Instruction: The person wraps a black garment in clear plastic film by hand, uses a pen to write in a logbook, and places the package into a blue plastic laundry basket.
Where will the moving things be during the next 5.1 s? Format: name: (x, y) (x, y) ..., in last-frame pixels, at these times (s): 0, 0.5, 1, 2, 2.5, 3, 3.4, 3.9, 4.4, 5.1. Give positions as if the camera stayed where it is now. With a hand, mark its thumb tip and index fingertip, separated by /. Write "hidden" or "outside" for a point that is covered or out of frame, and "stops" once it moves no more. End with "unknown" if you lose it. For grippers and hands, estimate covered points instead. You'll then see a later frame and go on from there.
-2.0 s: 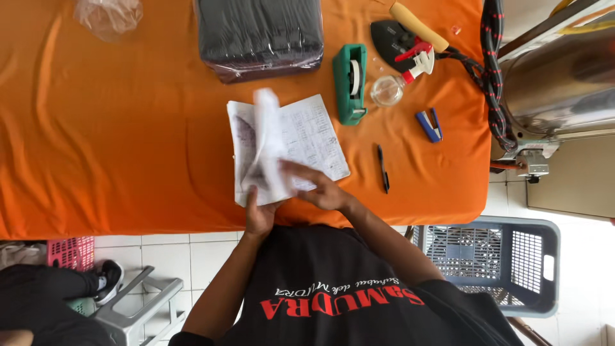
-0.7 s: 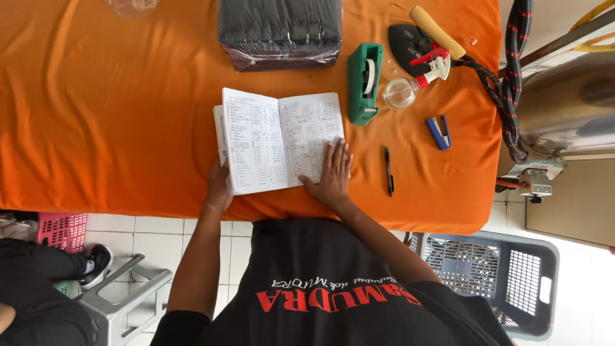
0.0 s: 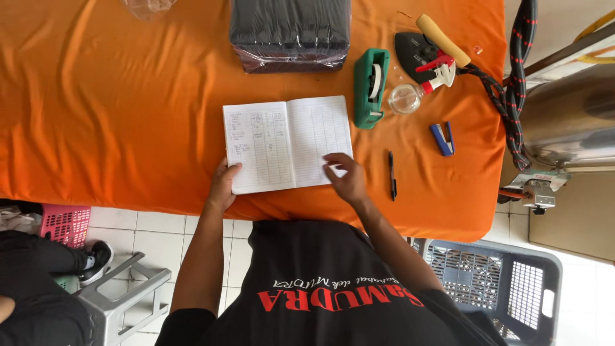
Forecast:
white ruled logbook: (288, 144) (301, 149) (302, 147) (322, 143) stops
black pen: (392, 175) (397, 174) (383, 157) (391, 111) (356, 150) (318, 155) (319, 152) (296, 159) (287, 161) (283, 162)
green tape dispenser: (370, 87) (370, 87) (370, 87) (378, 80) stops
left hand: (244, 166)/(240, 151) (256, 178)/(251, 154) (254, 178)/(246, 150) (280, 170)/(264, 142) (269, 170)/(265, 144) (266, 171)/(262, 145) (261, 170)/(259, 145) stops
right hand: (321, 171)/(323, 161) (398, 181)/(399, 166) (384, 157)/(382, 155) (374, 123)/(407, 103) (354, 170)/(353, 145) (306, 149)/(308, 149) (316, 135)/(312, 150) (282, 153)/(292, 164) (279, 155)/(285, 167) (277, 156)/(283, 168)

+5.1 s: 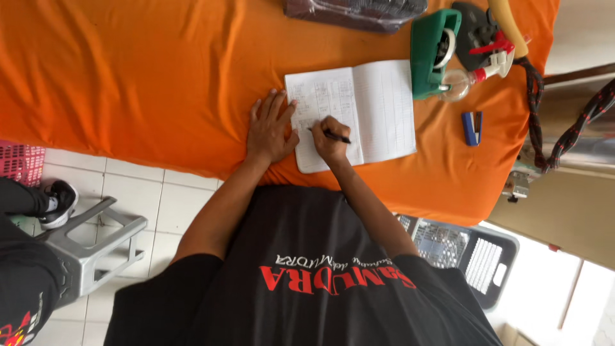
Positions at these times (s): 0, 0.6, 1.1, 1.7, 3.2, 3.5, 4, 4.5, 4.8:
black pen: (331, 135) (331, 136) (332, 137) (333, 136) (366, 132) (375, 133) (371, 137) stops
right hand: (317, 125)/(324, 139) (319, 124)/(324, 140) (322, 125)/(327, 141) (324, 125)/(328, 141) (352, 117)/(354, 124) (356, 119)/(363, 131) (363, 123)/(363, 138) (359, 119)/(360, 134) (359, 120)/(361, 135)

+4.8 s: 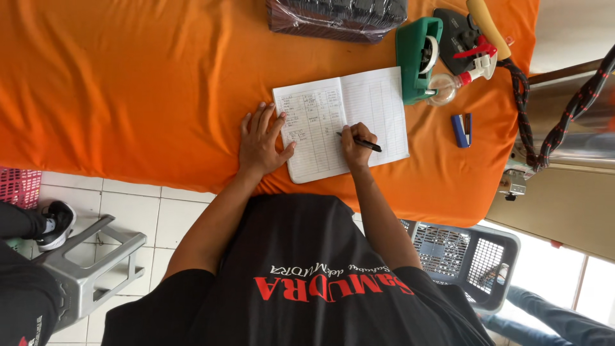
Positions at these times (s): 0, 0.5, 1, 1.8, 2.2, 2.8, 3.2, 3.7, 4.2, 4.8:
black pen: (359, 141) (358, 141) (372, 140) (366, 133) (370, 135) (369, 135) (369, 135) (380, 134) (393, 133) (351, 148)
left hand: (294, 149)/(285, 121) (294, 150)/(285, 121) (294, 150)/(285, 122) (294, 150)/(285, 121) (294, 150)/(285, 121) (293, 150)/(285, 121) (294, 149)/(285, 121) (294, 149)/(285, 121) (285, 147)/(285, 120) (279, 145)/(285, 120)
right hand: (347, 128)/(350, 143) (346, 128)/(348, 142) (360, 127)/(363, 142) (353, 122)/(354, 136) (356, 125)/(360, 138) (358, 126)/(361, 138) (357, 127)/(361, 138) (362, 126)/(370, 139) (392, 115)/(387, 130) (334, 135)/(339, 147)

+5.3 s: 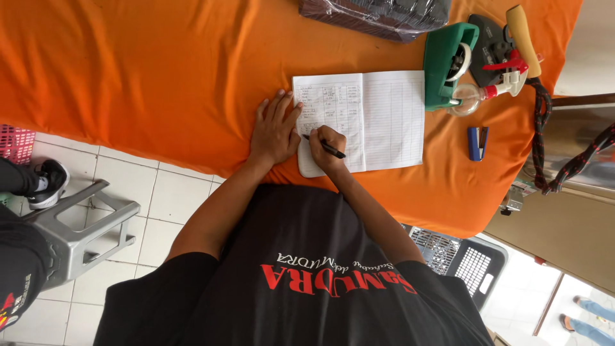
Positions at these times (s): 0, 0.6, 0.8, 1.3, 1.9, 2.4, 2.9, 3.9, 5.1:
black pen: (325, 146) (324, 146) (324, 147) (378, 145) (373, 147) (375, 145) stops
right hand: (313, 131)/(316, 146) (316, 131)/(319, 148) (316, 132)/(320, 150) (372, 128)/(372, 139) (366, 130)/(365, 147) stops

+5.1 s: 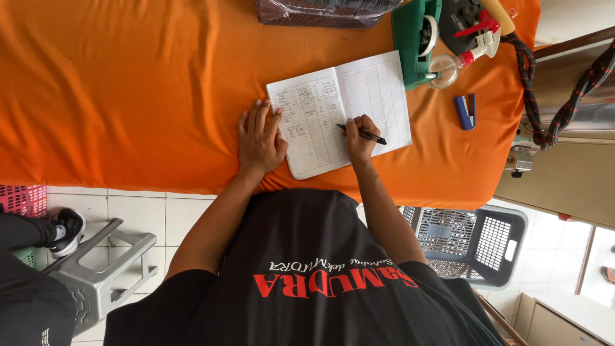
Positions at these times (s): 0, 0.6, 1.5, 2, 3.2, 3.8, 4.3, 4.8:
black pen: (362, 134) (361, 134) (360, 135) (360, 134) (360, 136) (377, 137) (376, 142) (376, 143)
left hand: (280, 143)/(282, 115) (280, 143)/(282, 116) (280, 143)/(283, 116) (280, 143)/(282, 115) (280, 143)/(282, 115) (293, 115)/(283, 82) (319, 169)/(319, 146) (310, 151)/(280, 132)
right hand: (350, 123)/(351, 137) (349, 123)/(350, 137) (350, 124)/(349, 138) (351, 123)/(349, 137) (355, 125)/(352, 136) (366, 123)/(368, 137) (365, 129)/(363, 124) (352, 160)/(356, 134)

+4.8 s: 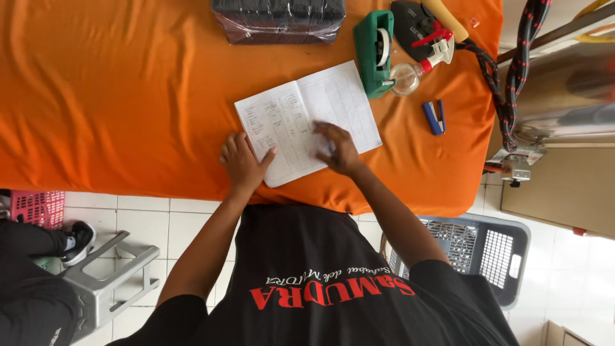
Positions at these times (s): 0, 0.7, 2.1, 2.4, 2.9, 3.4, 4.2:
white ruled logbook: (308, 123) (306, 131) (316, 106) stops
black pen: (332, 146) (381, 93) (336, 116) (332, 117) stops
green tape dispenser: (375, 53) (373, 49) (369, 15) stops
left hand: (276, 157)/(247, 139) (260, 137)/(244, 128) (265, 125)/(258, 91) stops
right hand: (308, 162)/(313, 138) (368, 89)/(391, 73) (322, 105)/(327, 118) (319, 104)/(323, 119) stops

